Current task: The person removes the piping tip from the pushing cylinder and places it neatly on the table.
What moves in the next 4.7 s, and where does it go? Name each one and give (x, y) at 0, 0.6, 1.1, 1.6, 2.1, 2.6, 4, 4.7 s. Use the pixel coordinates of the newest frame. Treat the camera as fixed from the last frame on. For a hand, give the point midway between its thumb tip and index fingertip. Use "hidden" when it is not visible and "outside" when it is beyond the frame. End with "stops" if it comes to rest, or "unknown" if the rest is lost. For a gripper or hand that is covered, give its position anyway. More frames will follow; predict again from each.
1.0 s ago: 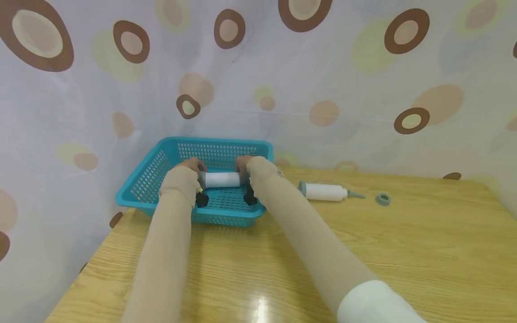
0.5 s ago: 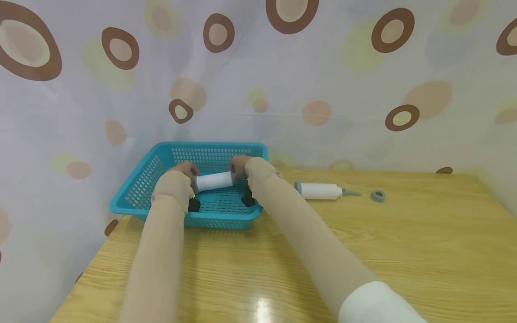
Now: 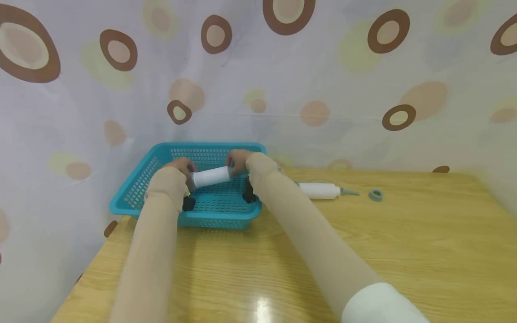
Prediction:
white pushing cylinder with teal plunger: (210, 177) (217, 165) (235, 157) (258, 151) (284, 142) (307, 145) (334, 146) (331, 148)
teal screw ring: hidden (239, 160) (258, 153) (283, 146) (309, 137) (332, 142) (361, 145) (359, 145)
slender teal piping tip: hidden hidden hidden hidden (324, 134) (348, 140) (375, 141) (372, 142)
left hand: (203, 179) (211, 169) (227, 160) (248, 153) (274, 149) (295, 148) (323, 153) (319, 153)
right hand: (236, 170) (245, 159) (264, 151) (290, 143) (317, 137) (339, 140) (365, 143) (363, 143)

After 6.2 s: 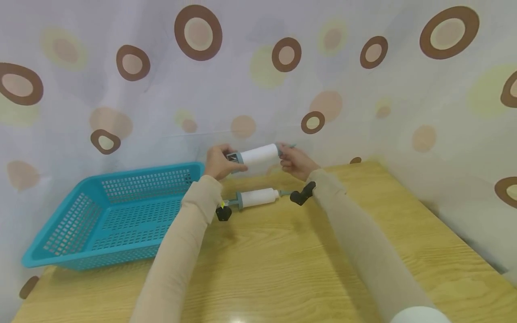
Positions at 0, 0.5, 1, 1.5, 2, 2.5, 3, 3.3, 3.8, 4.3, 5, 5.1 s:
white pushing cylinder with teal plunger: (258, 156) (260, 155) (260, 156) (258, 156) (259, 157) (258, 160) (261, 182) (265, 196) (266, 209) (261, 214) stops
slender teal piping tip: (290, 146) (292, 149) (292, 149) (291, 149) (291, 149) (292, 150) (299, 149) (297, 152) (294, 152) (295, 153) (287, 155) (285, 156)
left hand: (249, 162) (251, 162) (251, 162) (249, 162) (250, 163) (248, 166) (248, 183) (254, 194) (257, 207) (252, 216) (273, 166) (274, 162)

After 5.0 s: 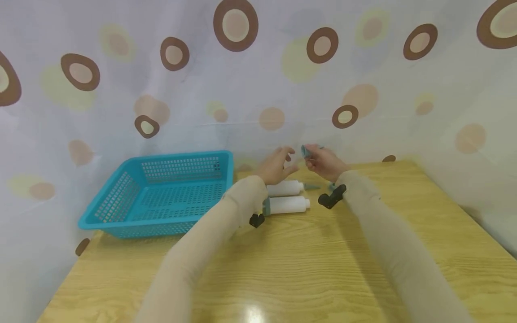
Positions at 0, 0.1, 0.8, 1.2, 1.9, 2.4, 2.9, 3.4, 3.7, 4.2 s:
teal screw ring: (305, 151) (303, 152) (300, 156) (297, 153) (302, 156) (301, 157) (300, 158) (323, 162) (336, 175) hidden
slender teal piping tip: (316, 149) (313, 150) (306, 159) (304, 157) (297, 156) (296, 157) (295, 159) (304, 164) (317, 178) hidden
left hand: (300, 160) (301, 155) (305, 156) (302, 154) (306, 159) (306, 161) (305, 161) (309, 166) (319, 178) unknown
right hand: (309, 150) (308, 150) (306, 153) (310, 155) (311, 158) (311, 158) (308, 157) (328, 161) (337, 173) unknown

